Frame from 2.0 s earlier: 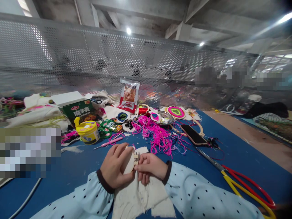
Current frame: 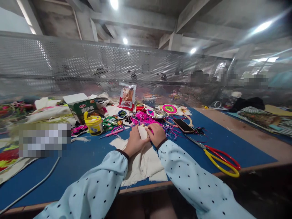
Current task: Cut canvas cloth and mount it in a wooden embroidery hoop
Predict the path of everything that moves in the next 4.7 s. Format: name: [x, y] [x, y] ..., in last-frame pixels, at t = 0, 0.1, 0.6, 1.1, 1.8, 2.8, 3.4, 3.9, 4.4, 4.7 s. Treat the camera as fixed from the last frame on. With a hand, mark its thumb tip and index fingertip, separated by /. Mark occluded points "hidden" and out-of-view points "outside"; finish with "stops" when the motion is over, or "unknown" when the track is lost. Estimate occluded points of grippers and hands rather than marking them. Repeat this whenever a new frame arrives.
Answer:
right hand: [147, 128]/[147, 130] [147, 128]/[148, 129] [147, 129]/[150, 133] [147, 130]/[151, 133] [147, 133]/[151, 135] [149, 134]/[153, 135] [149, 133]/[152, 134] [149, 135]/[153, 134] [148, 132]/[151, 134] [149, 133]/[151, 133]

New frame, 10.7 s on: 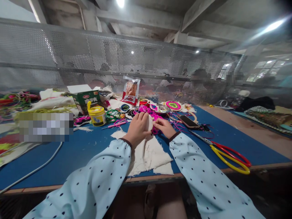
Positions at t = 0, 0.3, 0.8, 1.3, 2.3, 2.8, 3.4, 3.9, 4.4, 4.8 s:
left hand: [151, 131]/[150, 115] [151, 131]/[149, 115] [152, 131]/[150, 115] [151, 130]/[149, 115] [154, 126]/[148, 115] [155, 128]/[149, 117] [156, 129]/[149, 121] [154, 128]/[147, 119] stops
right hand: [153, 124]/[156, 126] [152, 124]/[157, 126] [152, 125]/[156, 127] [152, 123]/[156, 126] [154, 119]/[156, 124] [155, 117]/[156, 125] [156, 119]/[157, 124] stops

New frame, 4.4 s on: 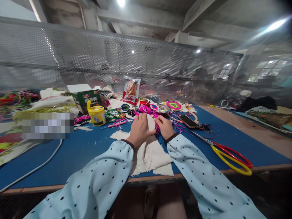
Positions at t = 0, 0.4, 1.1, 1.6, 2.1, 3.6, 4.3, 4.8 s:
left hand: [155, 129]/[148, 117] [155, 128]/[147, 118] [155, 129]/[149, 117] [153, 126]/[148, 124] [151, 126]/[148, 125] [150, 122]/[148, 123] [146, 118]/[144, 122] [150, 121]/[147, 120]
right hand: [156, 119]/[157, 124] [154, 119]/[156, 123] [155, 119]/[157, 125] [159, 117]/[159, 119] [155, 125]/[157, 121] [155, 125]/[155, 119] [157, 122]/[159, 118] [158, 121]/[159, 119]

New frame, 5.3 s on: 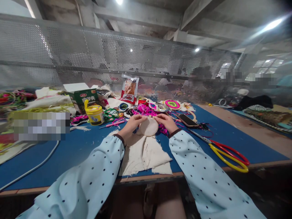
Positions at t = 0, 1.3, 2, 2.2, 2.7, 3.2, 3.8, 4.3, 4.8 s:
small wooden embroidery hoop with canvas: [149, 127] [155, 123] [152, 121] [149, 118] [148, 117] [148, 117] [146, 116] [145, 115] [144, 114]
large scissors with red and yellow handles: [216, 147] [216, 147] [216, 147] [216, 147] [216, 147] [216, 147] [215, 148] [215, 147] [202, 132]
left hand: [148, 118]/[146, 121] [149, 120]/[148, 122] [147, 120]/[144, 121] [144, 117]/[143, 117] [142, 115]/[143, 113] [145, 121]/[142, 112] [144, 122]/[142, 115] stops
right hand: [155, 118]/[155, 118] [161, 113]/[161, 113] [159, 114]/[159, 114] [157, 116]/[158, 113] [160, 118]/[156, 116] [161, 117]/[158, 115] [216, 140]/[221, 145] [214, 145]/[223, 149] unknown

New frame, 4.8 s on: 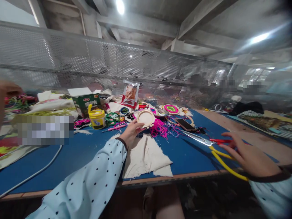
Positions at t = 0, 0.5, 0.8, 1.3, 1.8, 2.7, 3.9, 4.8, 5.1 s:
small wooden embroidery hoop with canvas: [145, 119] [143, 118] [138, 115] [138, 114] [142, 116] [142, 118] [141, 119] stops
large scissors with red and yellow handles: [199, 136] [182, 115] [167, 119] [161, 121] [162, 122] stops
left hand: [145, 124]/[143, 120] [142, 122]/[139, 118] [137, 119]/[133, 115] [138, 118]/[133, 115] [141, 121]/[137, 116] [141, 122]/[138, 118] [139, 122]/[137, 117] [138, 121]/[137, 116] [137, 122]/[136, 116]

